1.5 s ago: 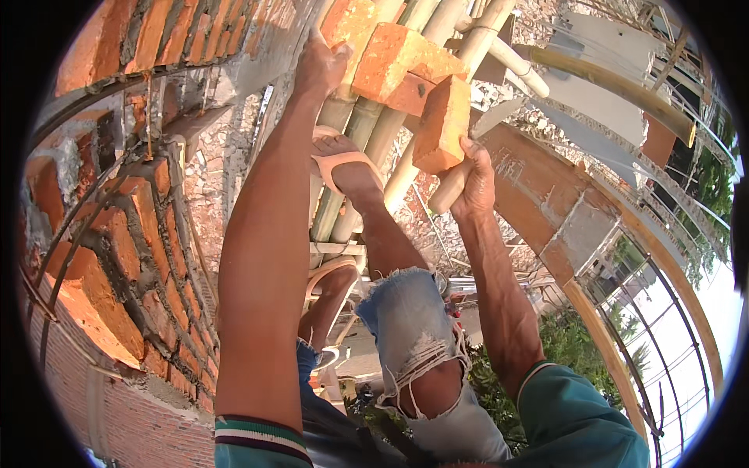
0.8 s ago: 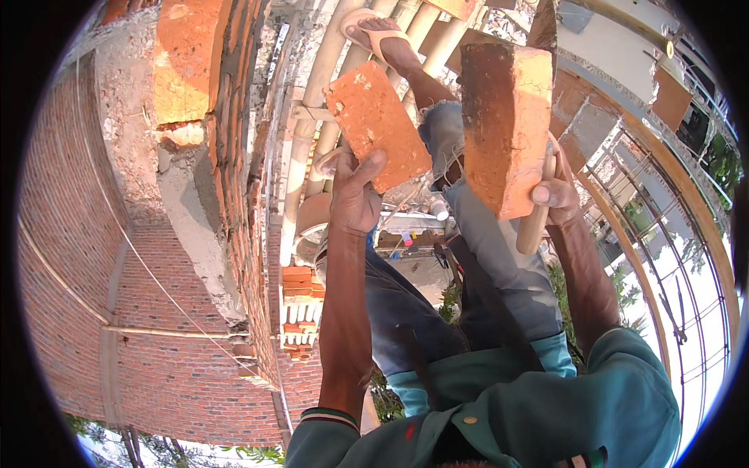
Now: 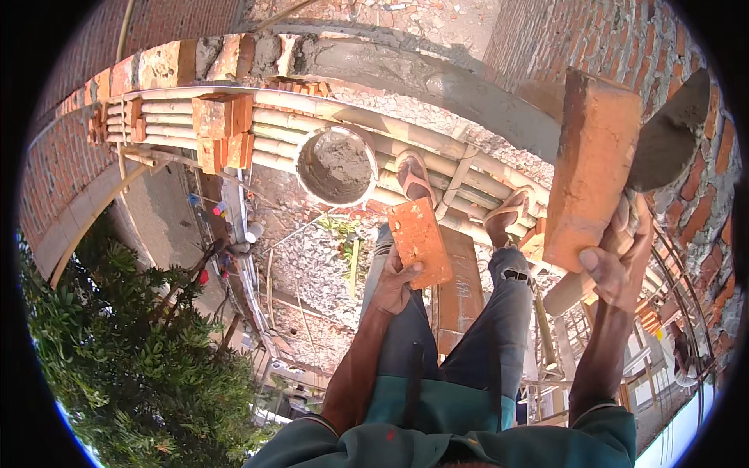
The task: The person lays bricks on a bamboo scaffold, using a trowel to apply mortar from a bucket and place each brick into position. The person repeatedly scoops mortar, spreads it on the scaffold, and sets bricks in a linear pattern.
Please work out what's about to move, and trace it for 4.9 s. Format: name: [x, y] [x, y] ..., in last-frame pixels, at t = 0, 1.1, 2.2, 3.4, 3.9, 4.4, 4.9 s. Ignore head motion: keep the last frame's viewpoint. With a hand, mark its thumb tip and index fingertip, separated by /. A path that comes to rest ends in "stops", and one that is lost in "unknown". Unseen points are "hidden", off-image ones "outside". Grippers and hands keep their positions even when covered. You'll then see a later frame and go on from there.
steel trowel with wooden handle: [655, 152] [375, 32] [350, 28] [474, 71] [512, 49] [479, 61] [486, 76]
orange brick with dark patch: [591, 170] [346, 75] [345, 78] [392, 89] stops
speckled orange brick: [420, 242] [397, 247] [432, 260] [471, 193] [523, 143] [498, 140] [500, 145]
left hand: [421, 266]/[412, 236] [424, 268]/[423, 245] [459, 269]/[451, 248] [517, 192]/[486, 177] [564, 172]/[525, 148] [500, 179]/[485, 168] [503, 175]/[488, 163]
right hand: [575, 254]/[595, 193] [401, 88]/[407, 55] [384, 84]/[400, 50] [502, 163]/[512, 114] [530, 135]/[547, 109] [508, 134]/[515, 89] [508, 140]/[514, 84]

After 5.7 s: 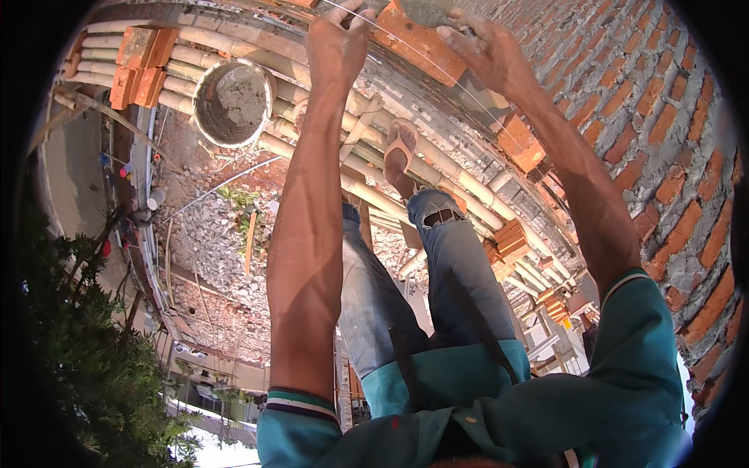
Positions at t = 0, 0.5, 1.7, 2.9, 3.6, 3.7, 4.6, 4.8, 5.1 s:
steel trowel with wooden handle: [431, 12] [463, 65] [477, 42] outside [403, 213] [396, 216] [380, 219] [379, 221] [367, 191]
orange brick with dark patch: outside outside outside outside outside outside [351, 5] [348, 4] [344, 5]
left hand: [367, 19]/[361, 5] [371, 28]/[366, 13] [413, 61]/[372, 23] [330, 182]/[298, 172] outside outside outside outside [328, 5]/outside
right hand: [442, 40]/[454, 35] [489, 81]/[486, 104] [513, 72]/[510, 69] outside [417, 270]/[417, 275] [407, 267]/[405, 275] [389, 268]/[384, 271] [384, 274]/[380, 275] [362, 255]/[364, 250]

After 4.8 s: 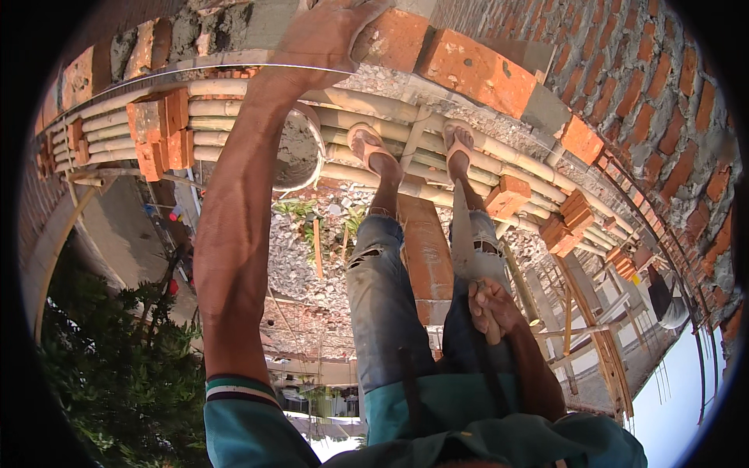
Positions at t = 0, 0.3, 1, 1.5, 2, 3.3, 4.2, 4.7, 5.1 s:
steel trowel with wooden handle: [463, 243] [449, 220] [415, 67] [391, 56] [467, 217] outside [330, 79] [434, 101] [509, 141]
orange brick with dark patch: [382, 37] [379, 37] [351, 40] [347, 33] [358, 28] [361, 34] [372, 46] stops
left hand: [369, 31]/[377, 1] [359, 43]/[377, 1] [303, 22]/outside [319, 23]/outside [362, 55]/[284, 26] [404, 60]/[299, 41] [350, 250]/[359, 222] [394, 262]/[398, 233] [391, 262]/[397, 231]
right hand: [477, 293]/[472, 293] [457, 284]/[456, 276] [421, 124]/[394, 127] [392, 123]/[370, 124] [515, 303]/[520, 287] [525, 56]/[527, 42] [377, 105]/[384, 92] [470, 125]/[472, 116] [542, 176]/[546, 172]

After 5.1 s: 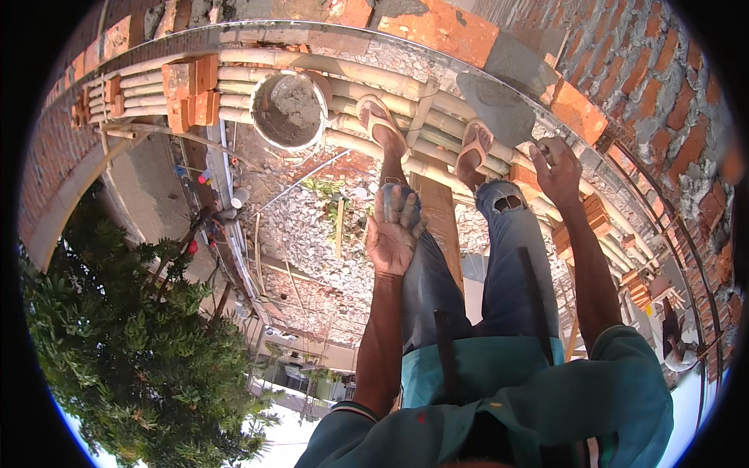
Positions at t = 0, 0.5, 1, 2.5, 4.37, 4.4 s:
steel trowel with wooden handle: [499, 109] outside [642, 9] [482, 244] [544, 259] [539, 261]
left hand: [367, 218]/[380, 191] [378, 216]/[391, 189] [361, 217]/[375, 190] [473, 156]/[467, 151] [563, 168]/[559, 159] [563, 167]/[559, 158]
right hand: [533, 148]/[540, 146] [538, 69]/[562, 52] [637, 126]/[638, 120] [458, 244]/[454, 233] [549, 228]/[541, 215] [551, 225]/[542, 212]

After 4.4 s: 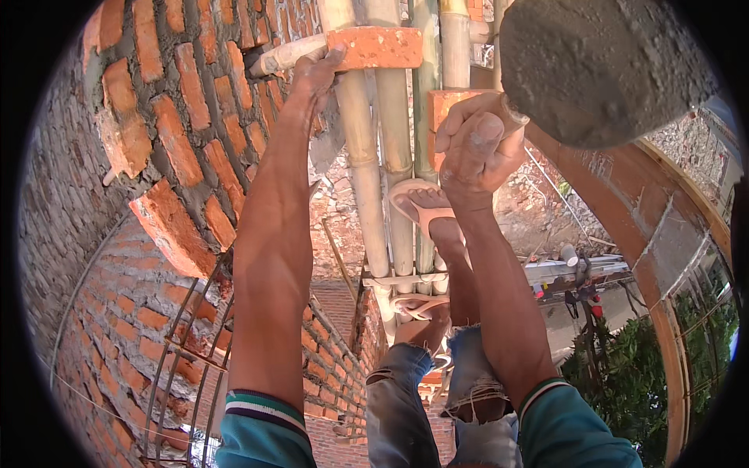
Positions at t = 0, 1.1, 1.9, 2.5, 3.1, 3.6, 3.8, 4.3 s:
steel trowel with wooden handle: [597, 73] [522, 247] [533, 235] outside outside outside outside outside
chipped orange brick: [374, 48] [398, 48] [401, 71] outside outside outside outside outside
small orange brick fragment: hidden [374, 115] [370, 128] [366, 139] [366, 139] hidden hidden hidden
left hand: [341, 47]/[340, 50] [374, 110]/[369, 106] [424, 97]/[365, 49] outside outside outside outside outside
right hand: [452, 103]/[438, 118] [504, 329]/[475, 339] [481, 313]/[454, 325] outside outside outside outside outside

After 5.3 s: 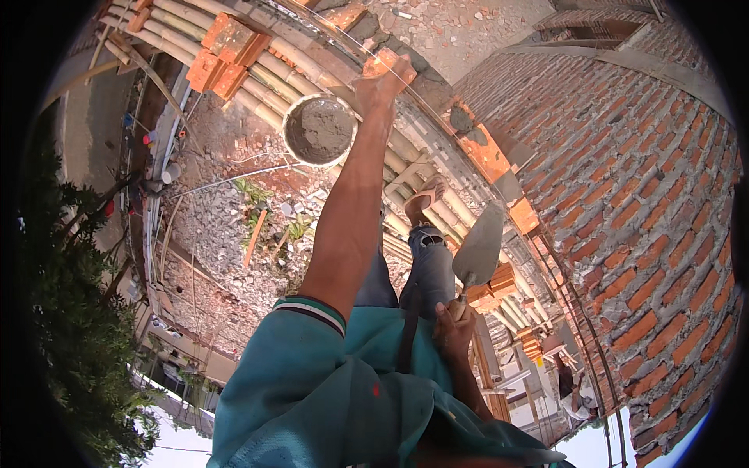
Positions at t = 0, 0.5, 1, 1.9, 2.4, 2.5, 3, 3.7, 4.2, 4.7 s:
steel trowel with wooden handle: [479, 252] [504, 206] [434, 58] [417, 62] [447, 66] [436, 53] [436, 42] [449, 170] [429, 141] [439, 166]
chipped orange brick: [389, 70] [398, 61] stops
left hand: [405, 64]/[385, 76] [408, 53]/[392, 74] [398, 58]/[390, 72] [396, 66]/[372, 71] [432, 98]/[401, 62] [432, 98]/[402, 61] [432, 99]/[402, 62] [343, 233]/[337, 222] [354, 242]/[353, 232] [344, 241]/[346, 232]
right hand: [440, 305]/[446, 311] [474, 269]/[474, 264] [460, 104]/[470, 91] [456, 105]/[465, 86] [482, 83]/[484, 85] [475, 72]/[476, 73] [478, 78]/[482, 72] [441, 189]/[451, 172] [419, 149]/[431, 141] [428, 172]/[439, 172]

